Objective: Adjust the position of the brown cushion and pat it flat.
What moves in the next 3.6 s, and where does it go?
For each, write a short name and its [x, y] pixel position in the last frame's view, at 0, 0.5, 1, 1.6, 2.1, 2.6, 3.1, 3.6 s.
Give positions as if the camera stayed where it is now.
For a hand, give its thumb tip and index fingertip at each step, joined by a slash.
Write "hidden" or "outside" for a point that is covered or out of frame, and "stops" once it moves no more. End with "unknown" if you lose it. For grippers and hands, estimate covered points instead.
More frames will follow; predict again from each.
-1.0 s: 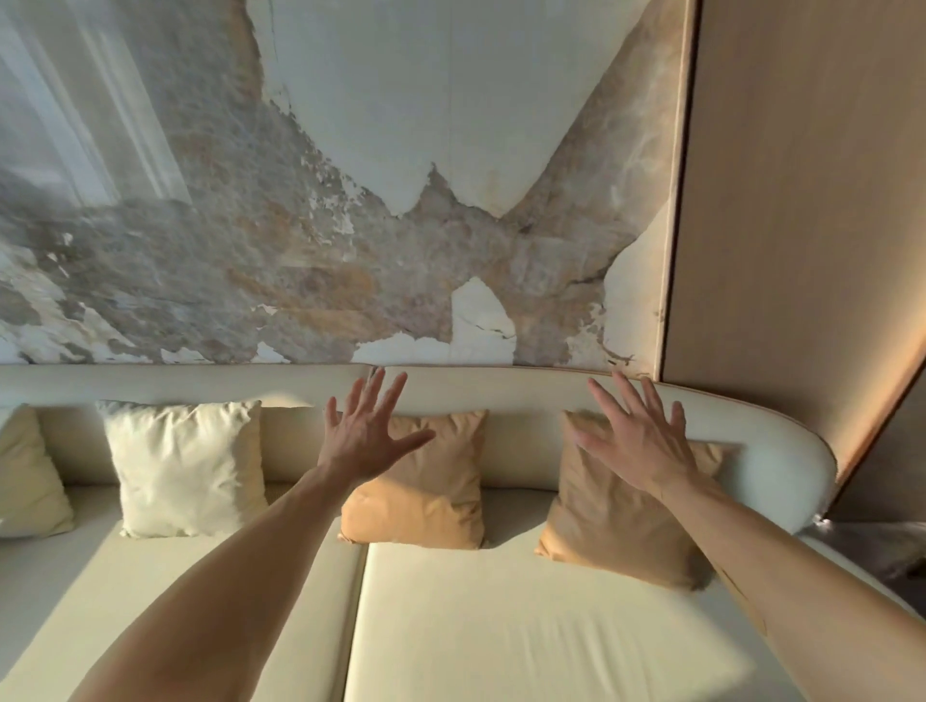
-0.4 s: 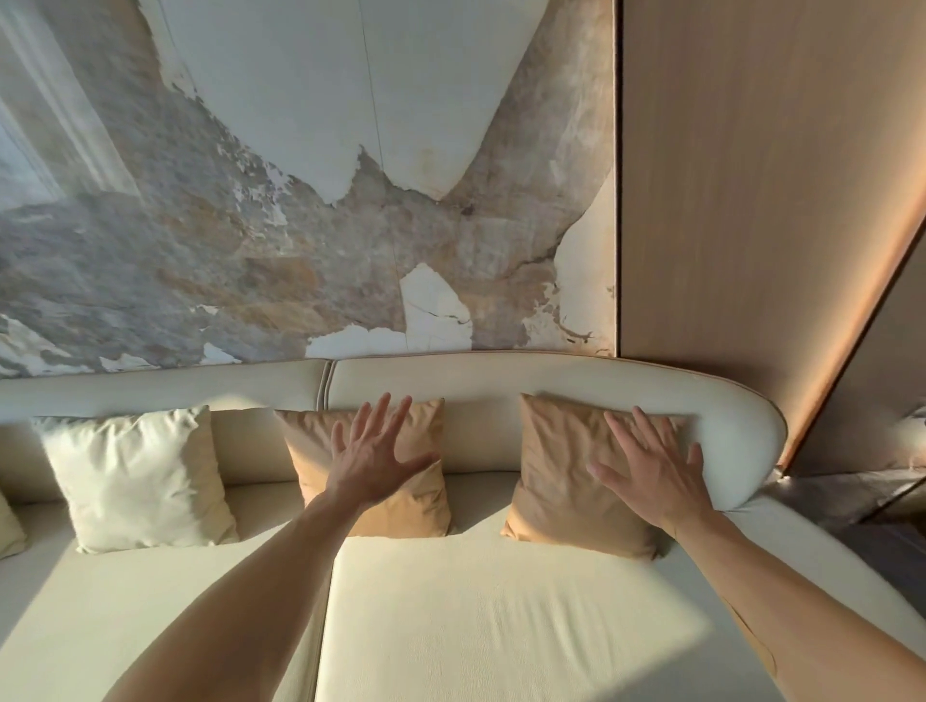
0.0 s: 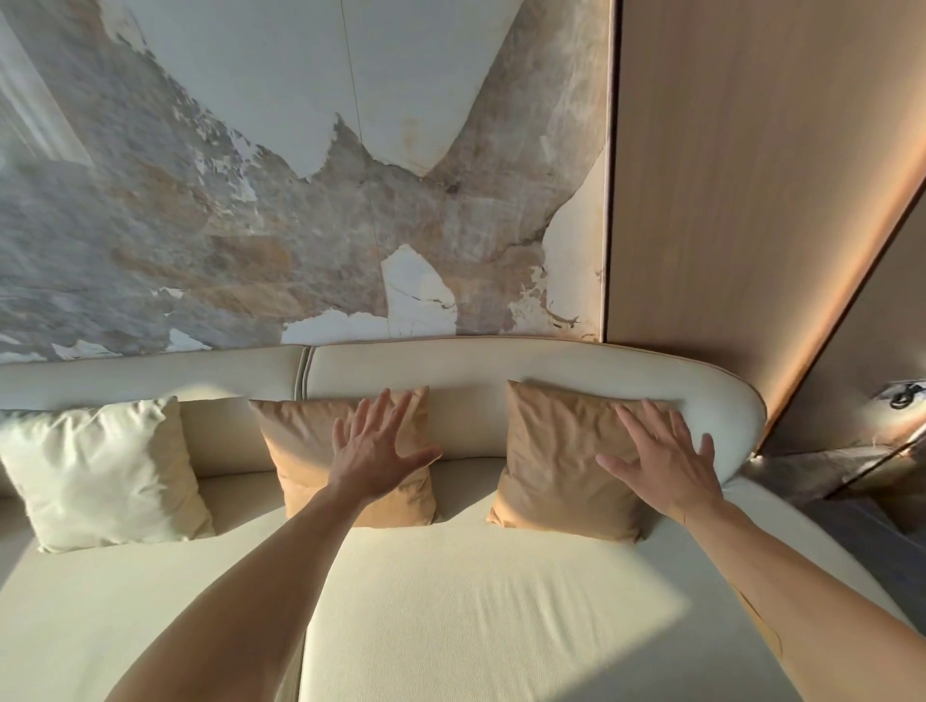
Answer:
left hand: [438, 448]/[406, 388] [538, 456]/[490, 405] [541, 475]/[506, 438] [553, 466]/[509, 420] [547, 460]/[514, 422] [541, 453]/[501, 424] [548, 447]/[508, 417] [561, 453]/[528, 424]
right hand: [600, 449]/[622, 403] [679, 458]/[693, 415] [641, 492]/[657, 459] [620, 476]/[656, 446] [614, 474]/[641, 445] [601, 461]/[639, 432] [606, 454]/[637, 429] [628, 451]/[659, 429]

